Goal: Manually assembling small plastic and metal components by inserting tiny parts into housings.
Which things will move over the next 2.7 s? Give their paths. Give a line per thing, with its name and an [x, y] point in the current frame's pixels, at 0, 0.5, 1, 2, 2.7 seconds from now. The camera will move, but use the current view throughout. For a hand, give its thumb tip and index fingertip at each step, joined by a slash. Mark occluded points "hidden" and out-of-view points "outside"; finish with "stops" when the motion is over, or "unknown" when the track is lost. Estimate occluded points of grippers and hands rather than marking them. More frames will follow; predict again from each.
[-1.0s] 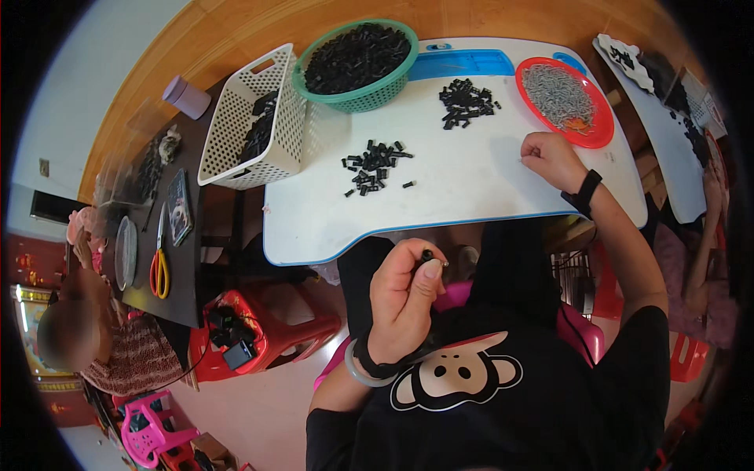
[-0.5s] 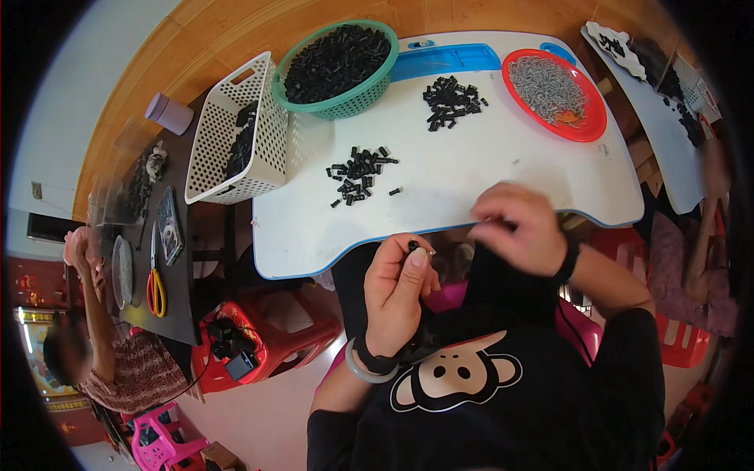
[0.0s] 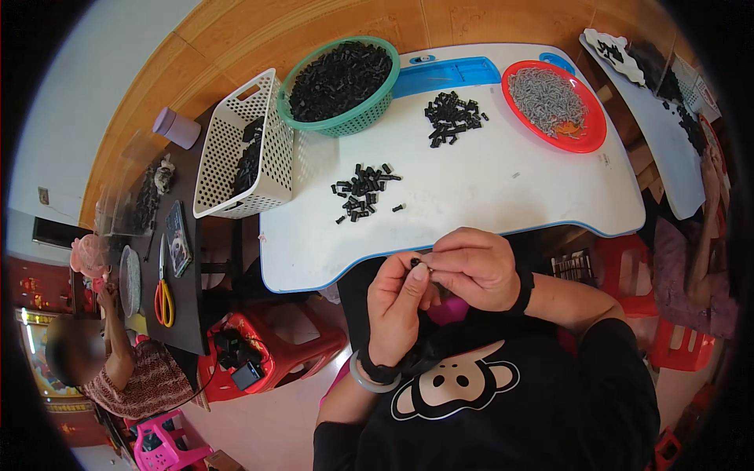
small black plastic housing: [416, 263] [444, 284] [448, 311] [433, 314] [417, 296]
tiny metal spring: hidden [453, 279] [450, 305] [439, 311] hidden
left hand: [417, 268]/[428, 266] [445, 298]/[444, 276] [458, 325]/[447, 314] [445, 328]/[438, 313] [418, 311]/[424, 288]
right hand: [434, 276]/[427, 264] [461, 278]/[450, 268] [459, 303]/[446, 297] [452, 306]/[425, 304] [428, 239]/[416, 232]

